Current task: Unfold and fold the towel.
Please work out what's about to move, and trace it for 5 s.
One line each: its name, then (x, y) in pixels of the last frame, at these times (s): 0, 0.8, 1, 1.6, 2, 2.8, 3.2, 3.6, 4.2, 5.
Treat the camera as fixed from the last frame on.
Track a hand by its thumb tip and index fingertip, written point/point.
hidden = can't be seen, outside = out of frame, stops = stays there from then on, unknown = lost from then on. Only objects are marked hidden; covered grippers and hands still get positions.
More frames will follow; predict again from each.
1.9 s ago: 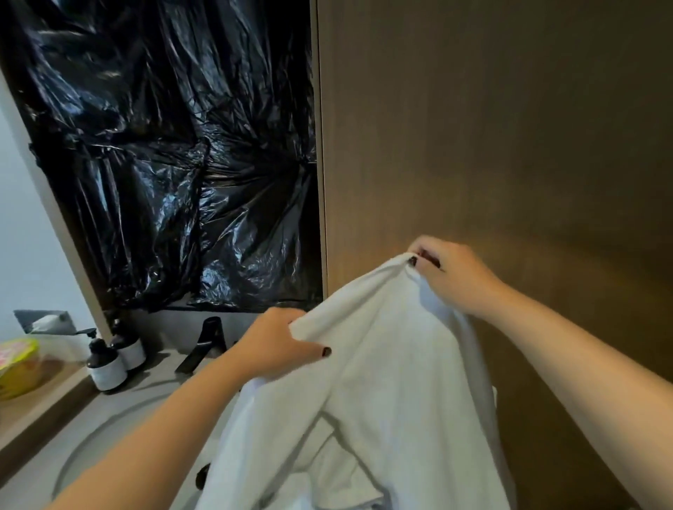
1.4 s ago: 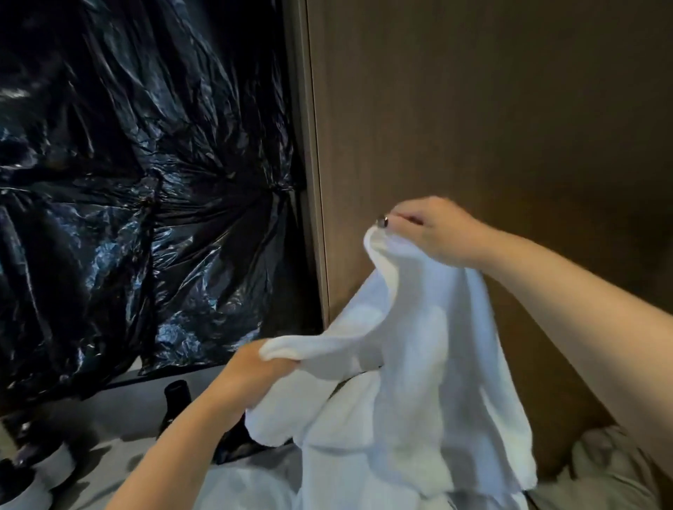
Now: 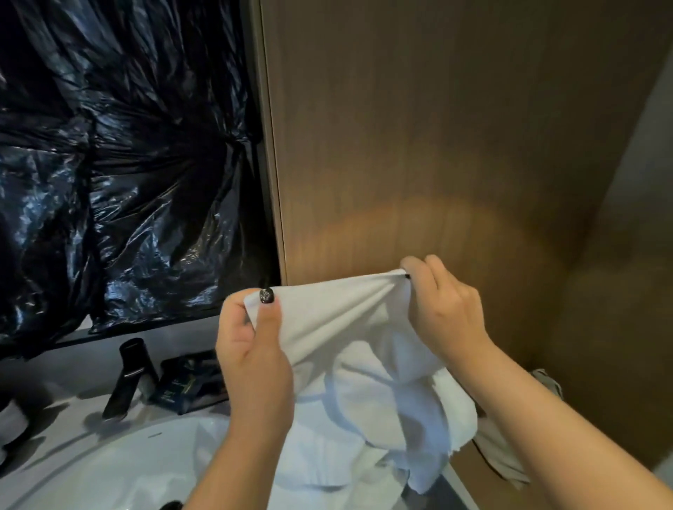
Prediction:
white hand towel: (368, 352) (577, 388) (575, 427) outside outside outside outside outside outside outside
left hand: (264, 294)/(273, 300) (452, 222)/(484, 240) (440, 273)/(455, 298) (426, 406)/(442, 405) outside outside outside outside outside outside
right hand: (415, 277)/(406, 259) (595, 270)/(591, 300) (606, 326)/(645, 366) (671, 430)/outside outside outside outside outside outside outside

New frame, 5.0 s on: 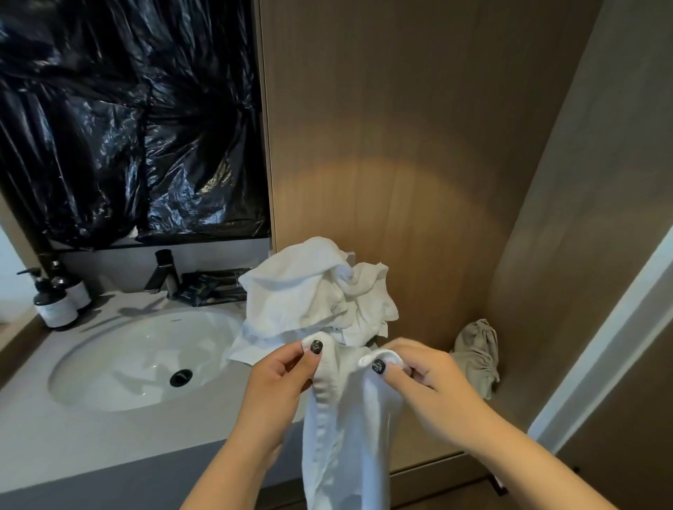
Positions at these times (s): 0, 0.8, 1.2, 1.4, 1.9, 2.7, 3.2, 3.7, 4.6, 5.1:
white hand towel: (349, 426) (362, 429) (362, 438) (357, 439) (346, 438) (294, 411) (326, 395) (282, 418) (318, 417) (329, 423)
left hand: (320, 348)/(330, 341) (338, 346)/(361, 341) (345, 356)/(359, 352) (342, 360)/(361, 360) (335, 348)/(348, 371) (252, 302)/(267, 319) (244, 311)/(257, 333) (285, 312)/(285, 339) (206, 338)/(213, 366) (221, 350)/(231, 376)
right hand: (377, 359)/(379, 381) (353, 350)/(356, 352) (350, 355)/(361, 358) (347, 363)/(362, 365) (348, 362)/(353, 365) (363, 427)/(359, 431) (429, 373)/(416, 377) (339, 397)/(342, 365) (404, 385)/(411, 386) (456, 372)/(453, 373)

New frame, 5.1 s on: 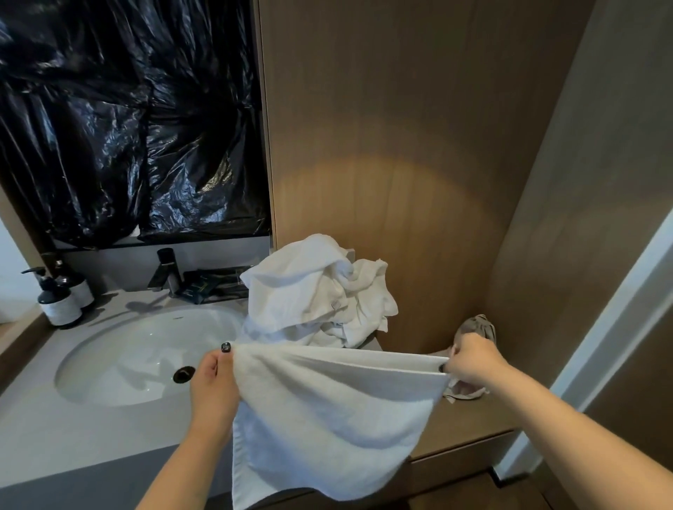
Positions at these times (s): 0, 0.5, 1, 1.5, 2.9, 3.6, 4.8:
white hand towel: (331, 412) (354, 427) (366, 413) (363, 400) (325, 342) (294, 299) (309, 315)
left hand: (226, 343)/(236, 368) (227, 341)/(240, 364) (250, 329)/(245, 337) (235, 304)/(245, 325) (231, 280)/(227, 269) (232, 275)/(232, 265) (250, 358)/(269, 360)
right hand: (454, 363)/(451, 364) (450, 370)/(450, 358) (479, 355)/(467, 380) (477, 323)/(499, 341) (407, 270)/(402, 274) (301, 255)/(325, 235) (275, 374)/(273, 343)

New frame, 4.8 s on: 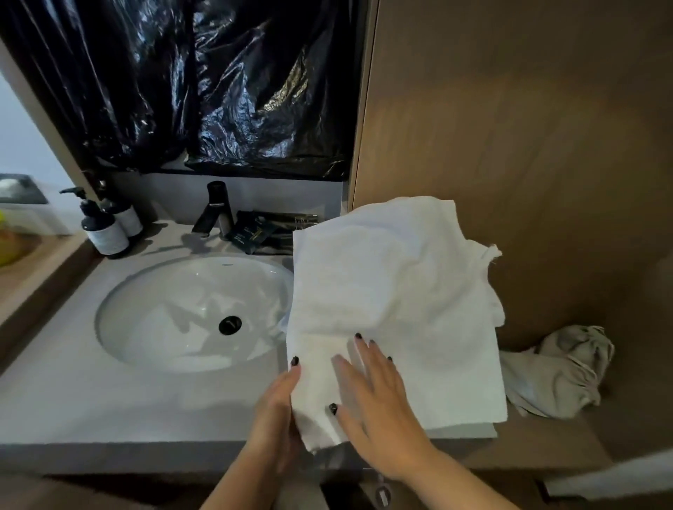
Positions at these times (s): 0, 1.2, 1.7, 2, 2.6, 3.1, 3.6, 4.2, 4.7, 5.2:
white hand towel: (389, 321) (379, 337) (388, 335) (391, 331) (395, 328) (401, 326) (406, 332) (437, 276) (473, 191) (484, 236)
left hand: (303, 364)/(325, 366) (312, 418)/(328, 407) (303, 422)/(313, 402) (300, 426)/(304, 407) (301, 431)/(308, 436) (298, 415)/(304, 446) (299, 385)/(304, 378) (290, 221)/(294, 231) outside/(267, 28) outside/(280, 15)
right hand: (334, 401)/(335, 353) (341, 478)/(326, 446) (434, 446)/(436, 444) (484, 442)/(490, 415) (501, 438)/(495, 419) (526, 425)/(519, 418) (534, 411)/(524, 412) (615, 214)/(616, 225) outside outside

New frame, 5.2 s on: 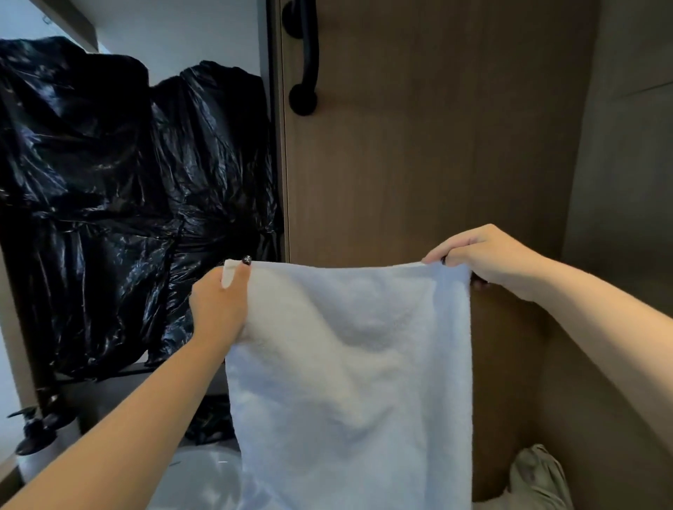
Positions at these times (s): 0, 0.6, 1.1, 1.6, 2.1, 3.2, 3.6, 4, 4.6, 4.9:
white hand towel: (352, 384) (338, 397) (351, 407) (357, 422) (363, 409) (350, 433) (337, 432) (345, 444) (357, 428) (396, 423)
left hand: (241, 261)/(234, 292) (279, 289)/(285, 311) (280, 304)/(281, 318) (340, 293)/(338, 324) (336, 318)/(362, 312) (342, 357)/(328, 329) (301, 355)/(298, 335) (323, 347)/(330, 338) (341, 446)/(336, 430) (368, 454)/(366, 447)
right hand: (443, 257)/(424, 264) (405, 312)/(413, 320) (431, 304)/(441, 315) (357, 335)/(362, 339) (347, 318)/(349, 312) (353, 344)/(368, 353) (382, 355)/(415, 361) (365, 350)/(368, 357) (343, 304)/(364, 320) (405, 292)/(435, 314)

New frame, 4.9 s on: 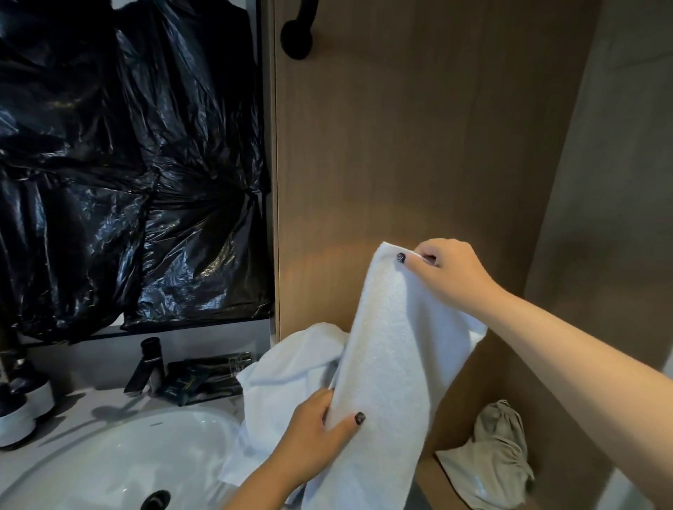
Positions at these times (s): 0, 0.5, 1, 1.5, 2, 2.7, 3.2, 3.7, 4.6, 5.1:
white hand towel: (391, 379) (403, 446) outside outside outside outside outside stops
left hand: (362, 408)/(359, 402) (315, 484)/(275, 500) (227, 495)/(229, 494) outside outside/(214, 494) outside outside outside outside/(260, 491) outside/(245, 493)
right hand: (404, 252)/(434, 274) (462, 338)/(489, 361) (426, 467)/(439, 497) (402, 489)/outside (404, 483)/(407, 507) (405, 478)/(412, 497) (397, 479)/(398, 499) (398, 482)/(398, 493) outside/(351, 471) outside/(351, 470)

